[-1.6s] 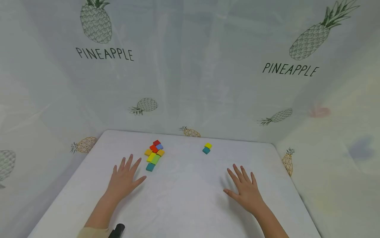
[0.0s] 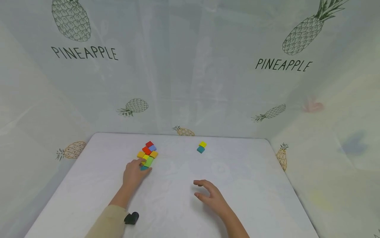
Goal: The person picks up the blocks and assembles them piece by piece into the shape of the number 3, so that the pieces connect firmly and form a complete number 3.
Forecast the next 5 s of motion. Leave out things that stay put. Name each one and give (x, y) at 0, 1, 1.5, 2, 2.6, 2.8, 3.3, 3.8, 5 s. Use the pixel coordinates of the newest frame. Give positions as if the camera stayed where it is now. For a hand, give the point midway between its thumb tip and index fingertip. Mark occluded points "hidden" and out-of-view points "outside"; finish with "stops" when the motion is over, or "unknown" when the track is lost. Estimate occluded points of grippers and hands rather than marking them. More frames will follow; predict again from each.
light green rectangular block: (148, 162) (149, 161) (149, 162) (149, 162) (163, 159) (170, 161) (181, 170) (185, 175) (185, 175)
left hand: (147, 168) (147, 167) (146, 168) (145, 168) (160, 164) (167, 166) (178, 174) (182, 178) (180, 177)
right hand: (195, 190) (192, 193) (189, 192) (186, 188) (191, 178) (193, 176) (193, 174) (192, 177) (190, 179)

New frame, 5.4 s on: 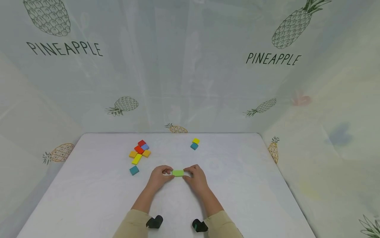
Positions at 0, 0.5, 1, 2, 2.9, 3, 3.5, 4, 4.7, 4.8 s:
teal square block: (194, 146) (194, 146) (194, 146) (194, 146) (193, 153) (192, 155) (191, 161) (189, 168) (188, 173) (188, 173)
right hand: (183, 176) (189, 164) (197, 152) (197, 149) (196, 155) (196, 157) (195, 164) (192, 171) (191, 175) (191, 175)

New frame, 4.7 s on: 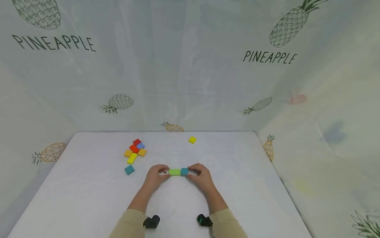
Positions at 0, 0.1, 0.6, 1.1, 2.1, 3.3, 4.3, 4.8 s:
right hand: (187, 174) (187, 174) (187, 174) (187, 174) (186, 174) (193, 147) (194, 143) (194, 147)

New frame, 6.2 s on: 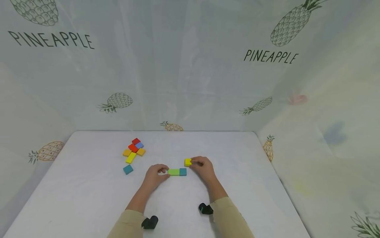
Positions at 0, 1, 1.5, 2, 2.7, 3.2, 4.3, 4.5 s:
right hand: (191, 165) (190, 168) (190, 169) (190, 169) (190, 167) (180, 161) (169, 175) (170, 176)

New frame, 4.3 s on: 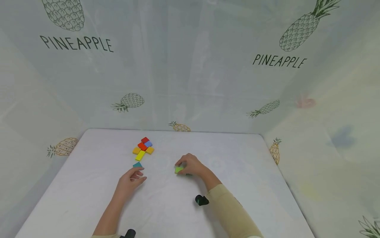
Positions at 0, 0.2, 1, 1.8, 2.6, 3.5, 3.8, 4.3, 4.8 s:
orange square block: (150, 150) (150, 150) (150, 150) (150, 150) (149, 150) (152, 151) (159, 152) (173, 156) (188, 160)
left hand: (143, 175) (143, 175) (140, 176) (130, 175) (131, 176) (139, 175) (147, 172) (162, 170) (174, 172)
right hand: (177, 173) (177, 174) (173, 170) (151, 158) (148, 154) (152, 155) (159, 155) (174, 160) (189, 164)

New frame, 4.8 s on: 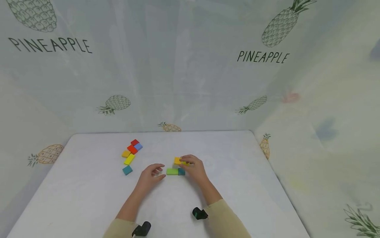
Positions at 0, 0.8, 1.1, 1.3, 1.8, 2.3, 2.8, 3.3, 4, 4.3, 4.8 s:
orange square block: (178, 161) (189, 171) (188, 174) (188, 175) (186, 178) (186, 178) (186, 177) (186, 177) (186, 177) (186, 177) (184, 181)
left hand: (164, 173) (169, 173) (169, 174) (167, 173) (167, 173) (167, 174) (167, 174) (167, 174) (167, 174) (167, 174) (153, 170)
right hand: (179, 165) (191, 175) (191, 178) (191, 179) (189, 181) (189, 182) (188, 182) (188, 182) (188, 182) (188, 181) (181, 175)

